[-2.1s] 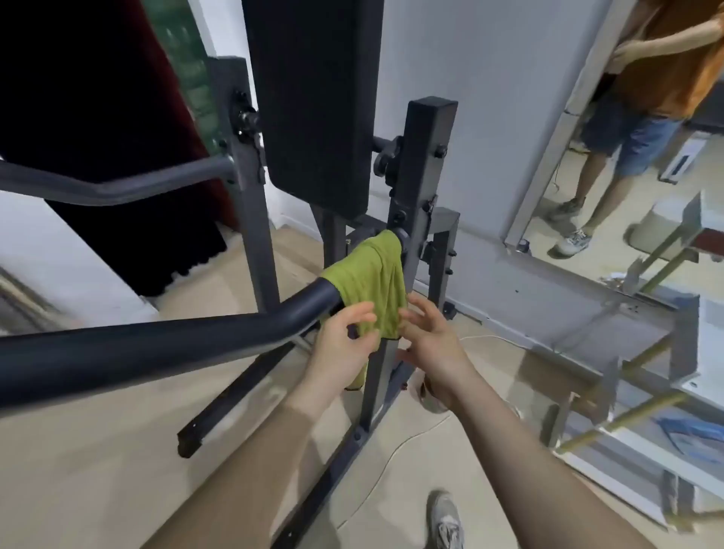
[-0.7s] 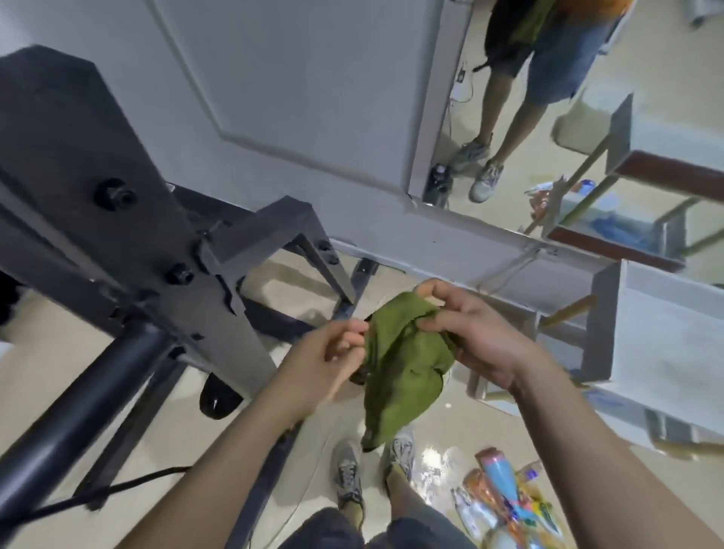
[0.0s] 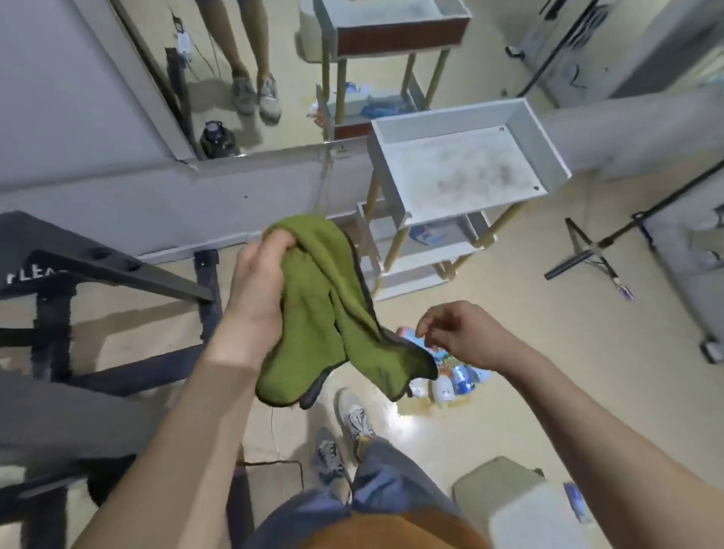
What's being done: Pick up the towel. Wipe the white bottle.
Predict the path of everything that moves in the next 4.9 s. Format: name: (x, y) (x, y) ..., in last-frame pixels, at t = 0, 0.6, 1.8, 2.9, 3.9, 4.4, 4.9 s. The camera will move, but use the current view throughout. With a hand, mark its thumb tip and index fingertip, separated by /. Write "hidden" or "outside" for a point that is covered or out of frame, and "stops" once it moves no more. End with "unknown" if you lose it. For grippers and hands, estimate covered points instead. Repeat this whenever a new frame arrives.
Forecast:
green and grey towel: (322, 311) (460, 385) (482, 345) (556, 444) (483, 402) (489, 398) (517, 404)
white spray bottle with blue collar: (420, 386) (420, 386) (420, 386) hidden (437, 378) (437, 379) (448, 385)
left hand: (300, 233)/(319, 237) (471, 320)/(485, 310) (461, 325)/(479, 328) (561, 419)/(554, 417) (454, 389)/(435, 387) (459, 387)/(438, 386) (477, 389)/(454, 388)
right hand: (434, 339)/(418, 340) (468, 364)/(452, 346) (481, 327)/(487, 323) (555, 413)/(550, 411) (483, 388)/(478, 384) (488, 388)/(484, 378) (505, 388)/(508, 383)

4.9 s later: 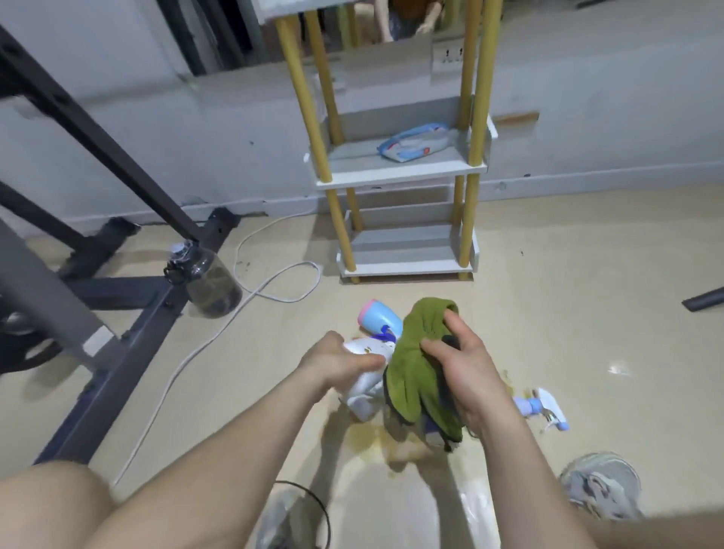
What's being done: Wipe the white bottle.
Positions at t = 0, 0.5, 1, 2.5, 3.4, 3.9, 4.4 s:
green and grey towel: (421, 368) (382, 349) (360, 309) (329, 360) (298, 313) (288, 253) (341, 346)
white spray bottle with blue collar: (368, 368) (371, 290) (340, 240) (314, 266) (289, 258) (284, 262) (330, 289)
left hand: (385, 356)/(354, 350) (367, 319)/(366, 229) (365, 273)/(338, 168) (298, 264)/(299, 290) (281, 242)/(289, 229) (298, 288)/(281, 250) (331, 322)/(312, 261)
right hand: (421, 342)/(413, 314) (400, 260)/(395, 251) (362, 233)/(344, 241) (291, 265)/(310, 264) (292, 244)/(292, 220) (264, 288)/(268, 303) (328, 228)/(321, 257)

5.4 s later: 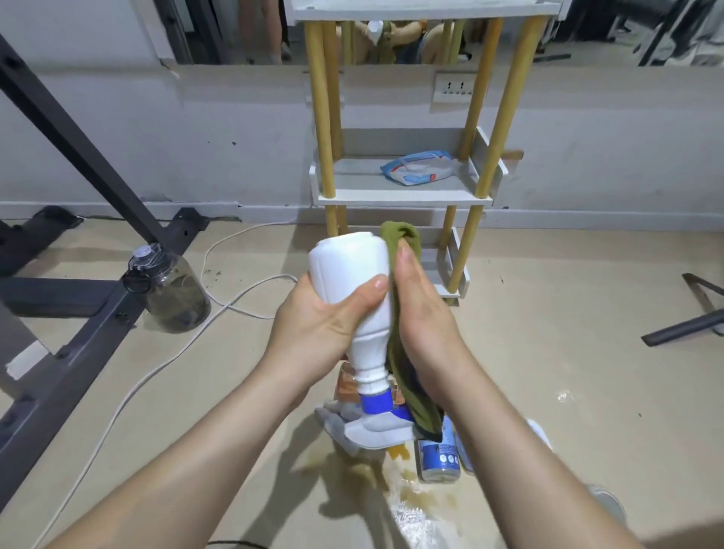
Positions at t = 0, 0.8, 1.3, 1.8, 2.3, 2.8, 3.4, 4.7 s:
green and grey towel: (403, 345) (371, 356) (335, 299) (317, 399) (300, 278) (239, 420) (312, 255) (91, 370)
white spray bottle with blue collar: (360, 311) (370, 286) (293, 298) (294, 322) (257, 270) (243, 288) (258, 290) (28, 383)
left hand: (388, 278)/(362, 272) (349, 262)/(331, 266) (333, 295)/(315, 249) (297, 258)/(298, 269) (240, 236)/(248, 245) (239, 239)/(241, 253) (226, 225)/(233, 220) outside
right hand: (393, 248)/(386, 228) (345, 303)/(395, 230) (312, 320)/(303, 283) (286, 372)/(281, 262) (274, 366)/(242, 313) (262, 280)/(232, 263) (302, 240)/(329, 289) (69, 331)/(56, 339)

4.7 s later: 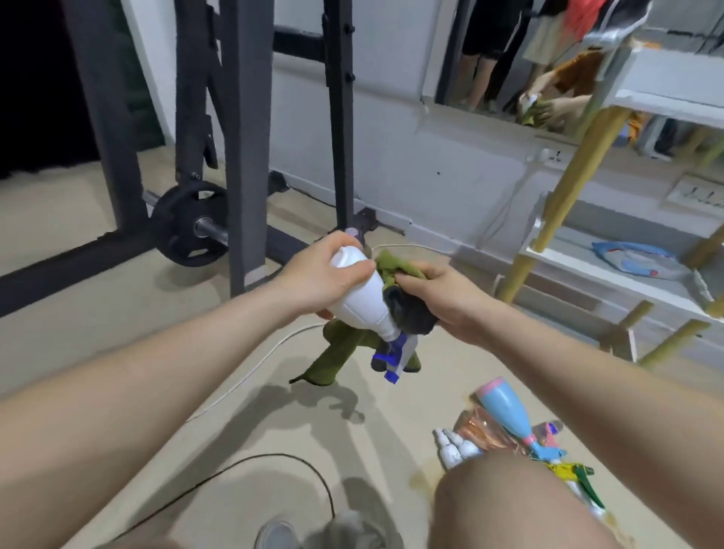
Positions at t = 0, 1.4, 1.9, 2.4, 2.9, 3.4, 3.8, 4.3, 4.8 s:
green and grey towel: (390, 311) (376, 352) (373, 351) (374, 362) (384, 361) (393, 373) (388, 389) (374, 368) (376, 358)
white spray bottle with blue collar: (364, 301) (366, 363) (360, 366) (358, 383) (355, 388) (362, 374) stops
left hand: (372, 260)/(365, 247) (369, 376)/(358, 343) (363, 379)/(343, 354) (361, 389)/(337, 375) (361, 394)/(350, 363) (356, 385)/(347, 354) (362, 390)/(360, 352) (369, 388)/(359, 352) (373, 379)/(350, 366)
right hand: (392, 278)/(379, 279) (389, 364)/(384, 370) (398, 370)/(388, 366) (396, 387)/(390, 369) (368, 374)/(355, 369) (416, 365)/(408, 376) (393, 374)/(388, 377) (384, 371)/(377, 373) (387, 357)/(378, 366)

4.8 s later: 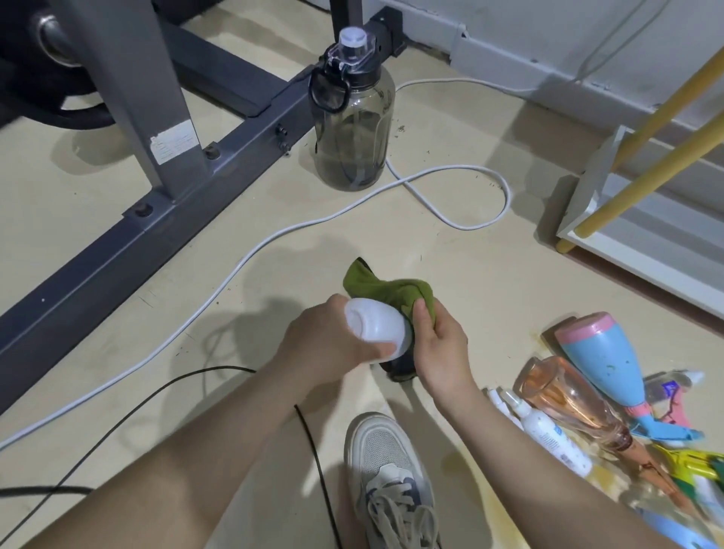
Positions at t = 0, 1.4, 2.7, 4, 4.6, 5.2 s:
green and grey towel: (398, 300) (425, 342) (404, 325) (415, 324) (411, 304) (391, 302)
white spray bottle with blue collar: (378, 327) (352, 355) (350, 355) (367, 338) (374, 327) (365, 332)
left hand: (391, 342)/(354, 310) (365, 391)/(343, 344) (327, 387)/(327, 327) (350, 411)/(329, 342) (378, 361)/(354, 309) (374, 363)/(354, 302)
right hand: (418, 299)/(401, 312) (418, 323)/(400, 327) (435, 310)/(426, 307) (411, 277)/(402, 273) (416, 248)/(429, 281) (389, 275)/(408, 288)

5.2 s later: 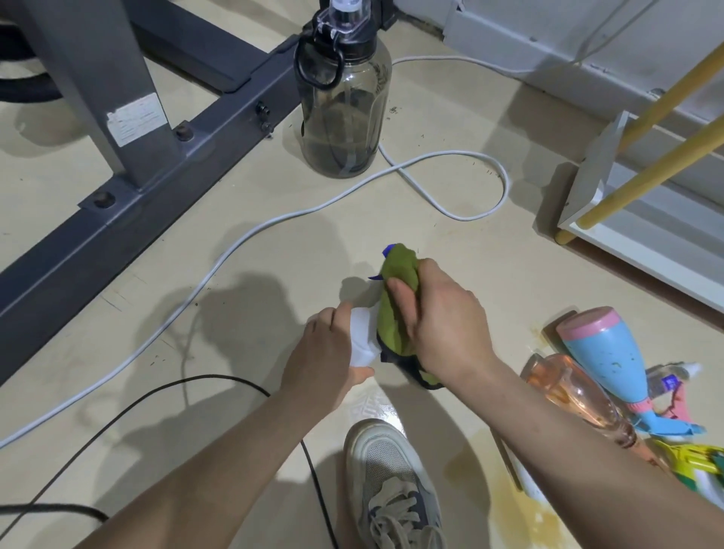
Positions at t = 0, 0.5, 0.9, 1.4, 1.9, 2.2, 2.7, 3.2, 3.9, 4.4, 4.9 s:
green and grey towel: (396, 306) (398, 333) (362, 353) (383, 329) (360, 338) (368, 339) (368, 344) (378, 353) (423, 351) (406, 349) (391, 308)
white spray bottle with blue collar: (363, 335) (360, 362) (353, 293) (308, 343) (318, 312) (333, 321) (347, 315) (357, 333) (402, 347) (378, 316) (331, 291)
left hand: (374, 368)/(349, 302) (386, 283)/(389, 258) (354, 285)/(360, 263) (271, 309)/(263, 333) (314, 306)/(302, 276) (309, 311)/(262, 322) (326, 294)/(331, 282) (306, 341)/(306, 321) (351, 338)/(371, 339) (349, 288)/(348, 260) (343, 314)/(340, 279)
right hand: (394, 276)/(414, 289) (420, 291)/(422, 326) (375, 313)/(347, 322) (346, 328)/(332, 327) (351, 298)/(341, 299) (372, 302)/(361, 308) (386, 294)/(374, 306) (389, 286)/(387, 311) (415, 303)/(416, 333) (420, 317)/(418, 337) (344, 325)/(340, 315)

